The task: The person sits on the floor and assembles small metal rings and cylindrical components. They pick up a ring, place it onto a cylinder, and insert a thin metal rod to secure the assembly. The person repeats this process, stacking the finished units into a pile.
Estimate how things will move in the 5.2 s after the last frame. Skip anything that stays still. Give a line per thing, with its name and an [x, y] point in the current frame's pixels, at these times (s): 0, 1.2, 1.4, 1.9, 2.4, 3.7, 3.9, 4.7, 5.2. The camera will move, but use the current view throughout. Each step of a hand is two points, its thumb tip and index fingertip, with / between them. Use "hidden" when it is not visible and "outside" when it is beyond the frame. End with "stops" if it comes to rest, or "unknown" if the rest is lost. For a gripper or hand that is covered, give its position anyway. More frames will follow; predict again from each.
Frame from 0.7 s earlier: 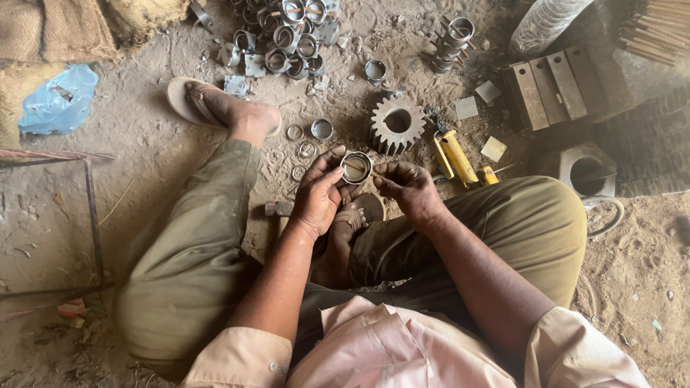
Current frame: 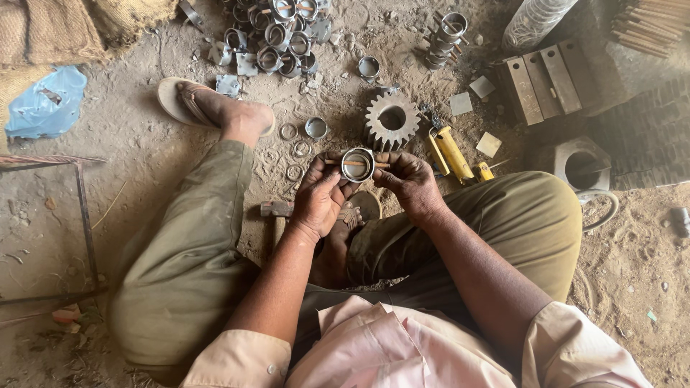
short metal cylinder with inner ring: [358, 165] [359, 166] [362, 167] [406, 106] [449, 23] [458, 19] stops
thin copper-colored rod: [364, 164] [364, 167] [366, 169] hidden hidden [461, 23] stops
short metal cylinder: [316, 128] [316, 128] [316, 128] [316, 128] [316, 128] [302, 134] [288, 169] [282, 173] [278, 175]
left hand: [337, 168]/[340, 155] [347, 175]/[341, 151] [350, 177]/[346, 152] [347, 162]/[343, 143] [340, 157]/[341, 148] [272, 157]/[266, 162] [276, 154]/[279, 158] [275, 168]/[278, 163] [261, 172]/[271, 166]
right hand: [377, 172]/[376, 163] [379, 182]/[385, 143] [365, 193]/[371, 137] [397, 118]/[402, 94] [436, 29]/[448, 16] [312, 143]/[309, 136] [304, 159]/[298, 145] [327, 181]/[329, 183] [296, 157]/[294, 140]

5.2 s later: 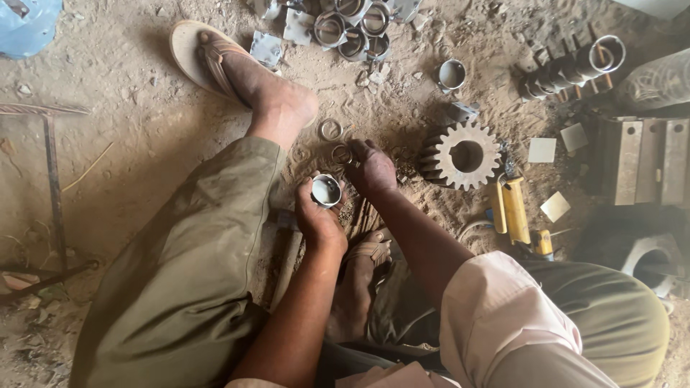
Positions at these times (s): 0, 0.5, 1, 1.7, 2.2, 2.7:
short metal cylinder: [326, 191] [335, 184] [388, 176] [455, 236] stops
thin metal ring: [342, 154] [391, 167] [453, 184] hidden hidden hidden
left hand: [306, 181]/[317, 172] [313, 174]/[328, 167] [373, 171]/[391, 164] [454, 259]/[449, 206] [454, 249]/[453, 213] [456, 249]/[451, 212]
right hand: [345, 163]/[348, 142] [351, 162]/[360, 159] [459, 181]/[472, 172] [453, 236]/[461, 235] [448, 228]/[457, 231] [470, 218]/[469, 208]

